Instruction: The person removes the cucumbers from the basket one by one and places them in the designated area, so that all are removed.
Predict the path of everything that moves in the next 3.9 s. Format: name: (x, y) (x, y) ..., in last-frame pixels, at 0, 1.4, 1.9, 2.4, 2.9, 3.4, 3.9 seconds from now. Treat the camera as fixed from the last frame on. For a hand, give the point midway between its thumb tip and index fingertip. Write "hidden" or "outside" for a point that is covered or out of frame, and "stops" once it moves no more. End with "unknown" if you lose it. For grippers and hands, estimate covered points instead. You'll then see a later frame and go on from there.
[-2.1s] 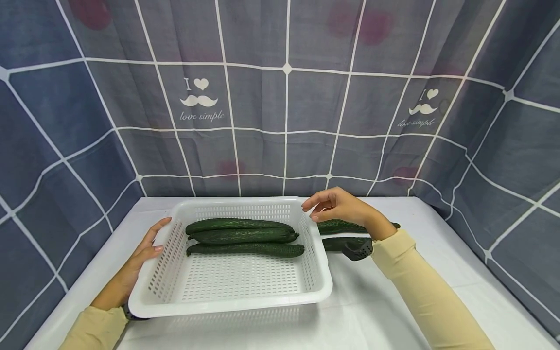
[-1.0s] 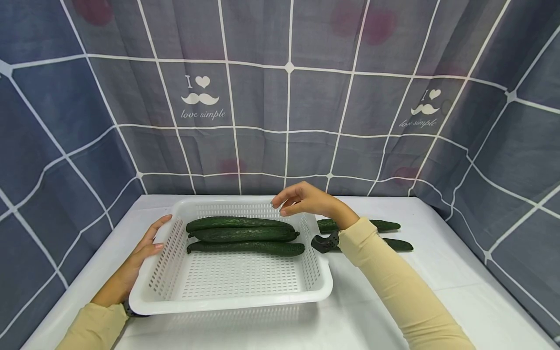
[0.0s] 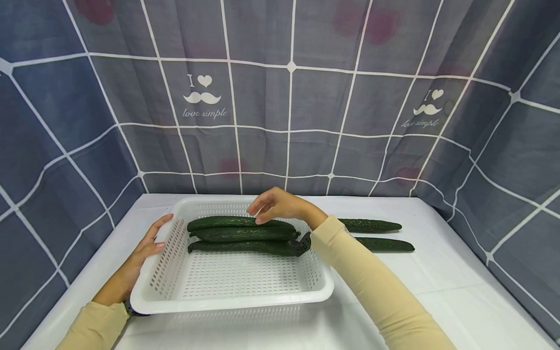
dark green cucumber: (244, 234) (243, 236) (244, 234) (243, 228) (242, 219) (245, 214) (256, 211)
right hand: (251, 219) (247, 239) (247, 235) (244, 228) (246, 219) (256, 214) (271, 211)

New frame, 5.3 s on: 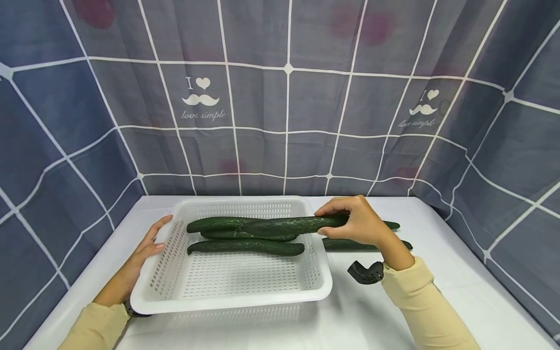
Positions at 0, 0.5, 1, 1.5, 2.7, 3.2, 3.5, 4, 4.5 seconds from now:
dark green cucumber: (300, 226) (314, 231) (326, 236) (338, 239) (363, 237) (368, 237) (369, 239) (367, 244) (363, 253)
right hand: (316, 227) (329, 233) (341, 238) (352, 241) (379, 242) (386, 242) (389, 244) (387, 250) (382, 256)

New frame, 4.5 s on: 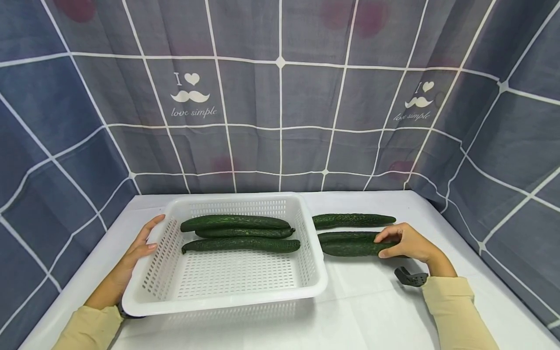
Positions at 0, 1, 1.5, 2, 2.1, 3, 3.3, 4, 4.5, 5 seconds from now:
dark green cucumber: (360, 249) (354, 242) stops
right hand: (378, 251) (368, 245) (365, 241) (366, 240) (367, 239) (363, 230) (359, 231) (347, 236) (336, 238) (320, 242)

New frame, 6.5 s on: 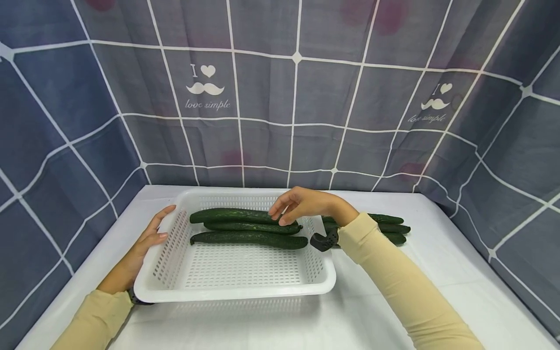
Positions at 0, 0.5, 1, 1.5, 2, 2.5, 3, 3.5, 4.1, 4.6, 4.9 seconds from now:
long dark green cucumber: (249, 237) (249, 237) (249, 237) (249, 237) (249, 237) (249, 242) (249, 245) (249, 239) (249, 228) (250, 216) (256, 211)
right hand: (274, 222) (264, 227) (259, 230) (257, 236) (258, 241) (253, 246) (255, 251) (253, 244) (249, 230) (252, 218) (259, 213)

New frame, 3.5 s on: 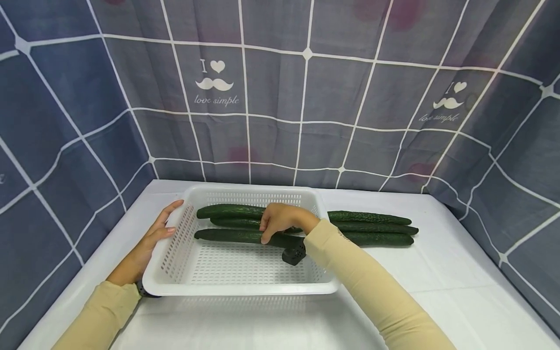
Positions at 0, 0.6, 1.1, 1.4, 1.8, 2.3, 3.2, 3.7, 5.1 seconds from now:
long dark green cucumber: (255, 236) (256, 225) (257, 213) (263, 209) (272, 206) (283, 211) (309, 219) (323, 225) (369, 223)
right hand: (259, 241) (256, 227) (259, 215) (266, 210) (277, 207) (294, 211) (323, 220) (339, 227) (385, 224)

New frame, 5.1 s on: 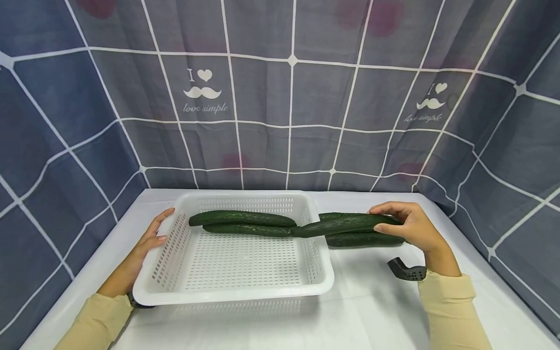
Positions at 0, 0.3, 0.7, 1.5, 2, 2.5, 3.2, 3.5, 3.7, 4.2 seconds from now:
long dark green cucumber: (358, 223) (368, 222) (378, 224) (382, 231) (372, 237) (366, 242) (363, 250) stops
right hand: (374, 223) (386, 223) (396, 226) (400, 235) (383, 240) (374, 245) (369, 254) (367, 253) (367, 250) (358, 236)

